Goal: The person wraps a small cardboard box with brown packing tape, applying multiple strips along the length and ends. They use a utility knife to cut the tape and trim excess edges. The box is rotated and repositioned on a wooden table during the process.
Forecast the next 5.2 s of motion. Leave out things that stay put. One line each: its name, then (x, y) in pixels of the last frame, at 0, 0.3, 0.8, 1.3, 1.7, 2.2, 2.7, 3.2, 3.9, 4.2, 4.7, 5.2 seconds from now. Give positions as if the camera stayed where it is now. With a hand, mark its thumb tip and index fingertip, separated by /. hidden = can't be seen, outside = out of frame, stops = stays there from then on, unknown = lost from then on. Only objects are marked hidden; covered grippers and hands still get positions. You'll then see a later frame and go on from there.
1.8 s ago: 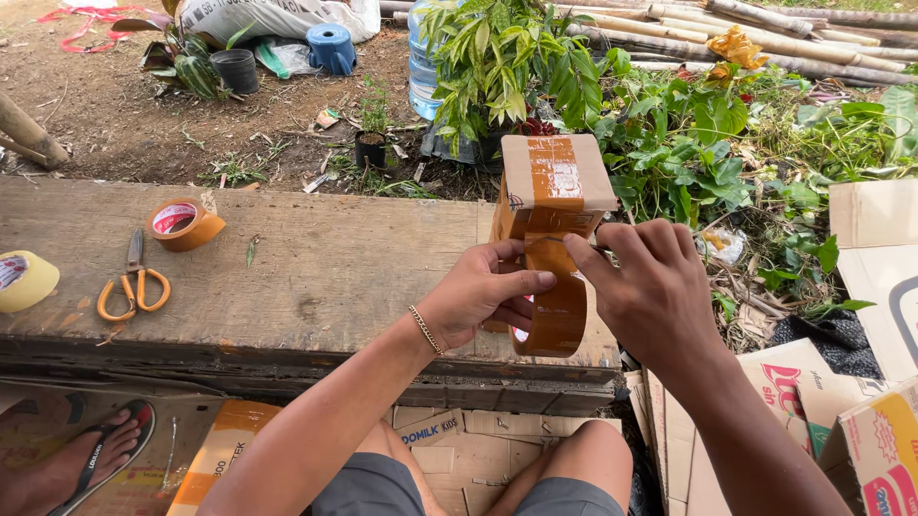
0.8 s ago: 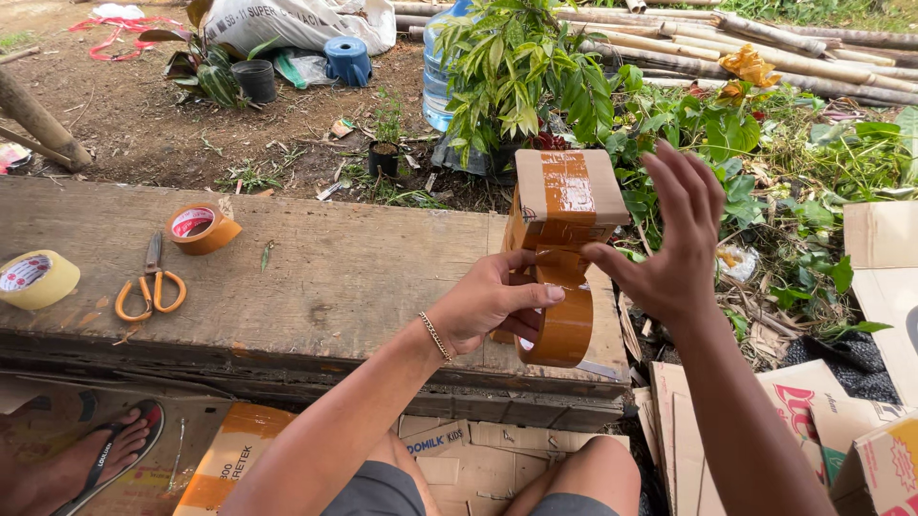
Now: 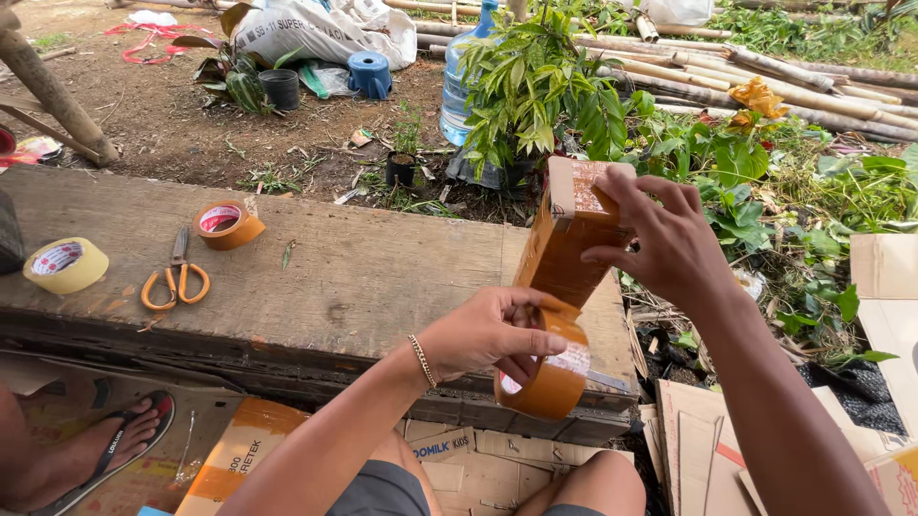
brown packing tape roll: (545, 373) (563, 327) (591, 334) (632, 342) (646, 323) (674, 308) (702, 183) (695, 187) stops
left hand: (559, 340)/(566, 316) (559, 342)/(552, 273) (566, 305)/(560, 289) (561, 273)/(562, 284) (580, 258)/(564, 262) (534, 190)/(522, 211) (529, 158)/(527, 179) (524, 163)/(520, 182) (532, 194)/(531, 213) (537, 199)/(534, 224) (542, 205)/(528, 232) (526, 145)/(532, 121)
right hand: (584, 264)/(609, 173) (630, 396)/(622, 303) (605, 396)/(630, 336) (649, 401)/(661, 319) (638, 367)/(658, 286) (685, 328)/(717, 257) (704, 175)/(688, 139) (697, 181)/(678, 147) stops

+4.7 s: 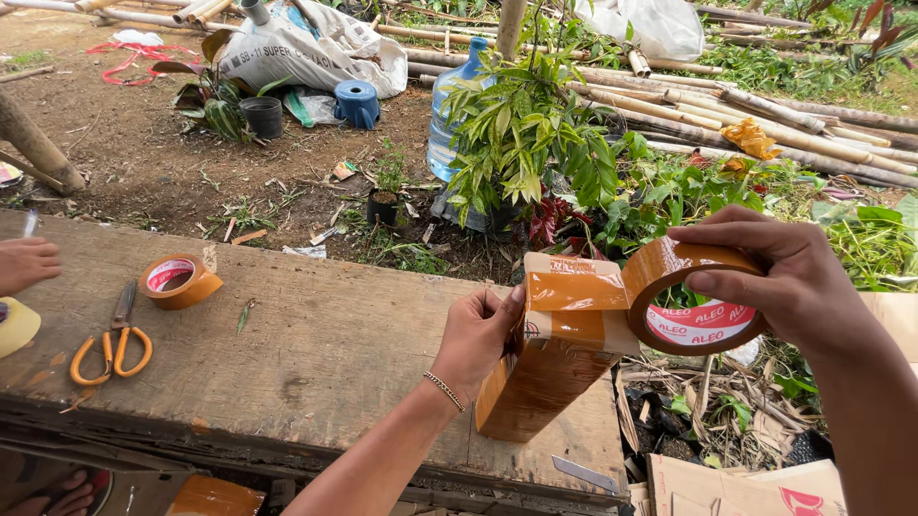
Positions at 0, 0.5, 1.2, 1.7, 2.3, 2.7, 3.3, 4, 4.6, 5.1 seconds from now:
long cardboard box wrapped in brown tape: (552, 350) (552, 350) (562, 357) (556, 366) (561, 367) (562, 370) (571, 363) (583, 343) (543, 351) (553, 349)
brown packing tape roll: (697, 295) (696, 294) (704, 301) (708, 304) (734, 340) (725, 366) (654, 385) (563, 428) (525, 429) (534, 448)
left hand: (519, 290)/(504, 318) (497, 232)/(505, 202) (593, 337)/(575, 253) (601, 376)/(600, 177) (612, 383)/(602, 272) (606, 388)/(595, 257) (582, 389)/(598, 262) (534, 351)/(607, 305) (553, 338)/(560, 237) (556, 350)/(575, 248)
right hand: (693, 285)/(677, 241) (694, 285)/(676, 239) (696, 296)/(679, 249) (695, 303)/(675, 255) (708, 329)/(684, 292) (712, 365)/(683, 332) (644, 400)/(623, 360) (558, 445)/(611, 402) (514, 438)/(518, 424) (509, 460)/(512, 441)

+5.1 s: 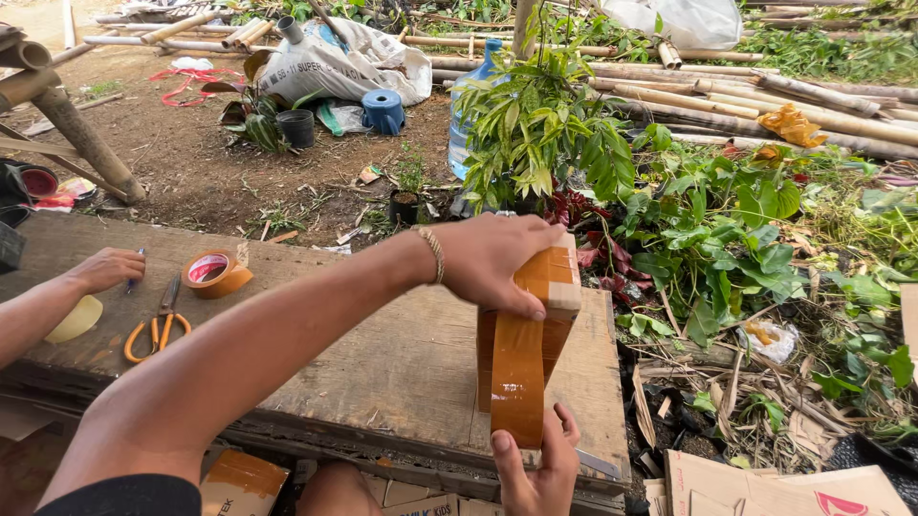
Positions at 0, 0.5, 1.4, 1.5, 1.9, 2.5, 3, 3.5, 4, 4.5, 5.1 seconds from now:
brown packing tape roll: (518, 411) (514, 405) (519, 401) (519, 401) (519, 401) (518, 420) (518, 419) (520, 417) (515, 423) (517, 432) (517, 462)
utility knife blade: (598, 464) (598, 464) (598, 464) (598, 464) (598, 464) (598, 464) (598, 464) (598, 464) (598, 464) (598, 464) (684, 432)
left hand: (539, 319)/(560, 223) (545, 322)/(566, 262) (537, 313)/(556, 246) (534, 315)/(554, 248) (524, 316)/(555, 262) (528, 344)/(570, 282) (565, 330)/(574, 281) (576, 337)/(576, 286) (507, 369)/(467, 320) (522, 395)/(483, 359) (524, 389)/(527, 369)
right hand: (498, 426)/(505, 411) (507, 419)/(531, 397) (551, 323)/(562, 249) (552, 325)/(563, 252) (560, 406)/(589, 378) (518, 408)/(507, 425) (513, 413)/(506, 419) (508, 429)/(510, 420) (501, 444)/(508, 425) (579, 501)/(599, 445) (692, 444)/(683, 421)

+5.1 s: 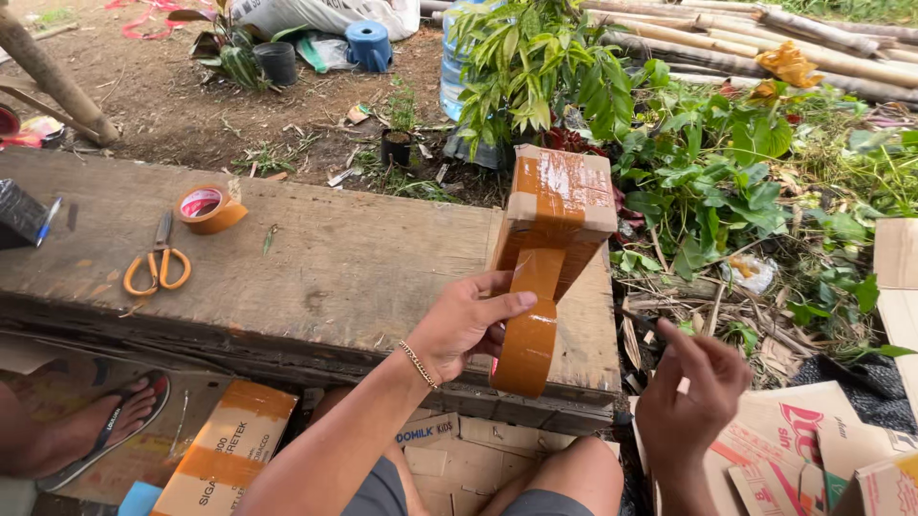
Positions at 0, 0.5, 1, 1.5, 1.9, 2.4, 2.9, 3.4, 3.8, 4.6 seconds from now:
long cardboard box wrapped in brown tape: (554, 222) (554, 222) (554, 222) (554, 222) (554, 222) (554, 222) (535, 215) (527, 236) (531, 231) (514, 245)
brown packing tape roll: (524, 348) (520, 347) (513, 346) (512, 344) (515, 336) (516, 331) (492, 324) (426, 377) (404, 381) (339, 393)
utility knife blade: (668, 333) (589, 263) (564, 245) (582, 274) (571, 336) stops
left hand: (525, 297)/(525, 285) (526, 295)/(531, 286) (523, 292)/(531, 286) (524, 291)/(528, 289) (525, 297)/(527, 284) (524, 297)/(527, 283) (513, 297)/(519, 287) (455, 354)/(475, 349) (420, 358)/(444, 358) (354, 363)/(378, 360)
right hand: (673, 346)/(667, 326) (586, 265)/(565, 248) (568, 262)/(554, 238) (618, 282)/(604, 264) (582, 338)/(573, 331) (560, 256)/(623, 190) (514, 237)/(556, 183) (529, 265)/(563, 184) (530, 257)/(591, 185) (510, 241)/(529, 125)

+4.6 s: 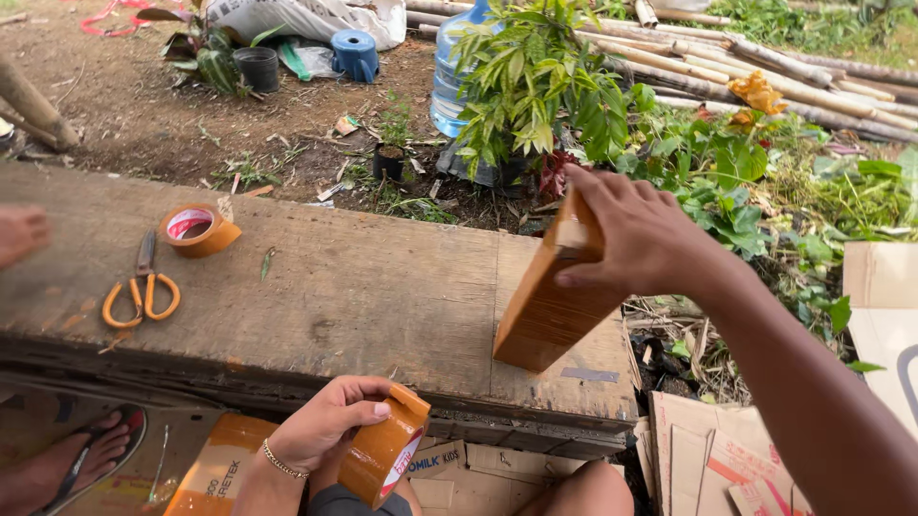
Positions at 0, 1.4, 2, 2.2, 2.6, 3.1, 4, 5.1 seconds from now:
long cardboard box wrapped in brown tape: (562, 287) (470, 345) (421, 336) (422, 335) (427, 330) (442, 358) (439, 351) (439, 351)
brown packing tape roll: (382, 447) (386, 489) (417, 493) (404, 498) (369, 505) (425, 509) (522, 485) outside
left hand: (386, 407)/(408, 401) (373, 455)/(382, 443) (417, 477)/(420, 450) (400, 480)/(408, 455) (360, 488)/(365, 463) (419, 488)/(413, 453) (527, 401)/(505, 421) (535, 386)/(527, 384)
right hand: (557, 282)/(573, 163) (561, 387)/(583, 298) (486, 356)/(533, 301) (484, 358)/(532, 307) (443, 371)/(441, 287) (461, 393)/(472, 346) outside/(523, 495) (513, 514)/(508, 515)

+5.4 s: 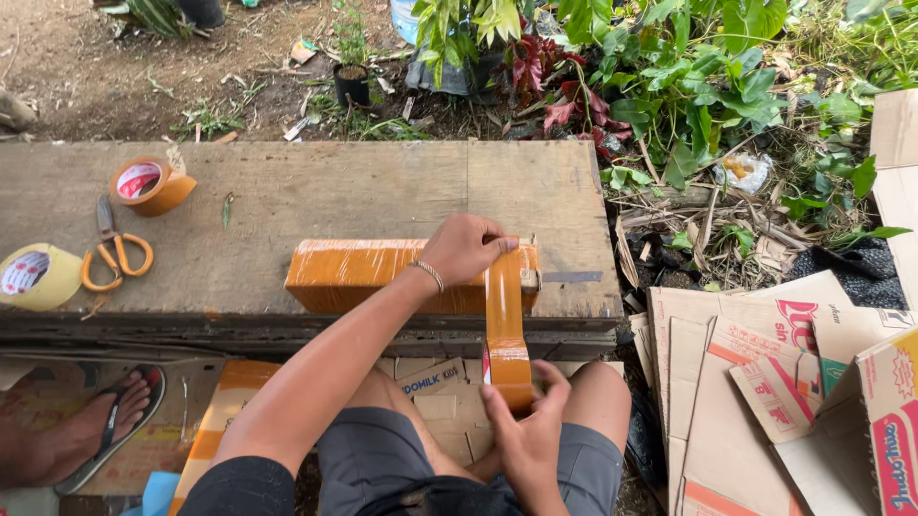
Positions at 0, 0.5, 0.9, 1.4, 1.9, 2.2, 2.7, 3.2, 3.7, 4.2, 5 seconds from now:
long cardboard box wrapped in brown tape: (412, 275) (412, 275) (412, 275) (412, 275) (412, 275) (412, 275) (399, 290) (409, 278) stops
brown packing tape roll: (508, 378) (521, 361) (519, 359) (516, 360) (515, 362) (513, 361) (505, 358) (501, 356) (508, 358) stops
left hand: (513, 246)/(506, 246) (522, 211)/(504, 221) (520, 214)/(507, 223) (522, 218)/(508, 228) (520, 230)/(509, 235) (521, 245)/(508, 247) (503, 263)/(498, 264) (530, 232)/(519, 235) (541, 251)/(503, 268) (524, 282)/(506, 272) (512, 274)/(515, 270)
right hand: (488, 389)/(526, 370) (496, 360)/(534, 331) (499, 359)/(526, 324) (498, 359)/(524, 325) (494, 363)/(515, 331) (493, 364)/(511, 339) (482, 369)/(500, 351) (479, 364)/(496, 345) (486, 363)/(504, 343) stops

